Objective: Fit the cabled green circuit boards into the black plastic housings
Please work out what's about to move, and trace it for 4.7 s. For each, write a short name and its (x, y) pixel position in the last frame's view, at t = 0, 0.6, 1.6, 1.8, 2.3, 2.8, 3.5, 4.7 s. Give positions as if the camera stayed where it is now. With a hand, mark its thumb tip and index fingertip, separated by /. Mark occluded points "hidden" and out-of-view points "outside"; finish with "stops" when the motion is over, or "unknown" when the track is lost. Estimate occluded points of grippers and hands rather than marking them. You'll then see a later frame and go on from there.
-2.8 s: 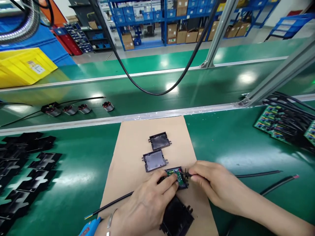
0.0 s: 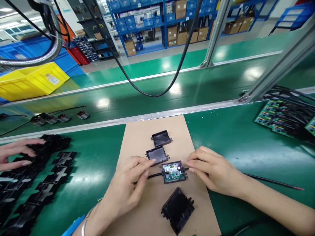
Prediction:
black housing with cabled green board: (173, 172) (167, 173) (112, 104) stops
black plastic housing: (157, 155) (157, 155) (161, 155) (157, 158) (157, 158) (152, 156) (164, 165) (168, 166)
cabled green circuit board: hidden hidden hidden (189, 231) (163, 178) (156, 159) (171, 170) (168, 166)
left hand: (148, 176)/(160, 164) (158, 177)/(162, 176) (162, 165)/(165, 156) outside/(178, 212) (163, 175)/(152, 191) (150, 169)/(149, 154) (154, 165)/(160, 163) (161, 177)/(163, 158)
right hand: (193, 170)/(184, 169) (169, 186)/(166, 179) unknown

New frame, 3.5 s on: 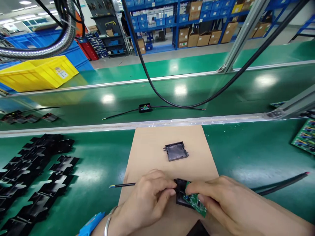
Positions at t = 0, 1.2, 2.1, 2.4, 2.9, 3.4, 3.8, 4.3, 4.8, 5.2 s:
black plastic housing: (185, 193) (187, 191) (187, 191) (188, 191) (187, 190) (188, 194) (195, 193) stops
cabled green circuit board: (195, 202) (186, 190) (186, 191) (187, 191) (186, 187) (189, 190) (196, 192) (196, 193) (197, 193) (195, 189)
left hand: (171, 190)/(180, 189) (177, 204)/(181, 180) (173, 195)/(172, 203) (172, 192)/(179, 197) (167, 195)/(176, 199) (171, 194)/(180, 193) (177, 206)/(195, 196) (183, 210)/(194, 200) (187, 212)/(194, 201) (182, 212)/(203, 192)
right hand: (205, 196)/(190, 199) (199, 193)/(194, 195) (185, 192)/(194, 199) (187, 191)/(192, 196) (193, 194)/(192, 199) (193, 203)/(191, 201) (222, 185)/(213, 183) (215, 193)/(210, 199) (207, 186)/(217, 203) (216, 193)/(211, 197)

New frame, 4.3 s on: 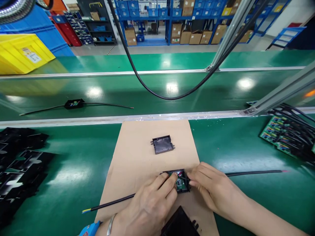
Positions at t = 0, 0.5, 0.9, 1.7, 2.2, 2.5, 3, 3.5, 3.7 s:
left hand: (167, 199)/(177, 188) (170, 200)/(177, 190) (165, 200)/(185, 181) (171, 200)/(184, 177) (168, 200)/(179, 185) (172, 201)/(186, 177) (171, 198)/(186, 181) (165, 193)/(178, 177) (156, 187)/(163, 184)
right hand: (195, 181)/(191, 187) (189, 175)/(197, 189) (197, 181)/(193, 185) (194, 183)/(191, 187) (198, 182)/(189, 183) (198, 182)/(189, 181) (197, 179)/(195, 186) (201, 181)/(194, 182) (193, 193)/(183, 190)

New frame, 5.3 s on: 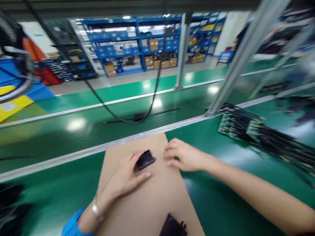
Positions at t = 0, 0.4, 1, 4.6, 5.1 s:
black plastic housing: (145, 160) (145, 169) (145, 203) stops
bunch of cabled green circuit boards: (256, 130) (260, 131) (204, 157) hidden hidden
right hand: (169, 162)/(166, 159) (251, 136)/(249, 128) (216, 197)/(236, 185) unknown

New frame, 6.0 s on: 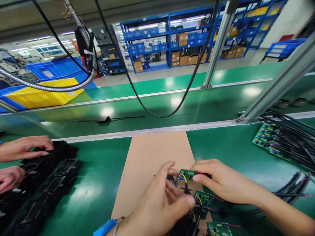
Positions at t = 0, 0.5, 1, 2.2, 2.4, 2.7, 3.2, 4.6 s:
black plastic housing: (172, 180) (166, 183) (164, 184) (163, 182) (163, 183) (162, 183) (162, 183) (165, 182)
cabled green circuit board: (187, 175) (164, 171) (160, 173) (163, 181) (163, 184) (162, 183) (162, 184) (164, 181)
left hand: (184, 197)/(174, 169) (161, 179)/(161, 171) (160, 178)/(154, 184) (157, 196)/(160, 176) (157, 196)/(160, 176) (158, 197)/(161, 174) (156, 195)/(156, 180) (148, 186)/(155, 190)
right hand: (193, 174)/(200, 184) (171, 172)/(177, 173) (171, 169)/(168, 169) (173, 181)/(168, 184) (173, 180)/(168, 182) (168, 180)/(165, 182) (169, 178)/(166, 182) (167, 183)/(170, 186)

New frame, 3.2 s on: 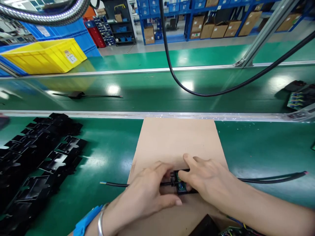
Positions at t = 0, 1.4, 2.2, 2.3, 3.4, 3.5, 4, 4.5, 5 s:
black plastic housing: (184, 182) (186, 181) (183, 181) (187, 183) (192, 180) stops
cabled green circuit board: (183, 183) (184, 178) (183, 181) (187, 183) (195, 180) stops
left hand: (177, 196)/(176, 177) (165, 181)/(172, 187) (168, 180)/(174, 182) (170, 182)/(175, 182) (178, 194)/(196, 186) (177, 194)/(193, 188) (176, 195)/(189, 193) (176, 196)/(188, 195) (177, 198)/(188, 196)
right hand: (191, 177)/(188, 181) (190, 182)/(194, 188) (187, 191)/(190, 192) (191, 191)/(189, 186) (213, 179)/(204, 176) (219, 180)/(212, 175) (215, 181)/(222, 194) (208, 179)/(216, 190) (219, 183)/(213, 191)

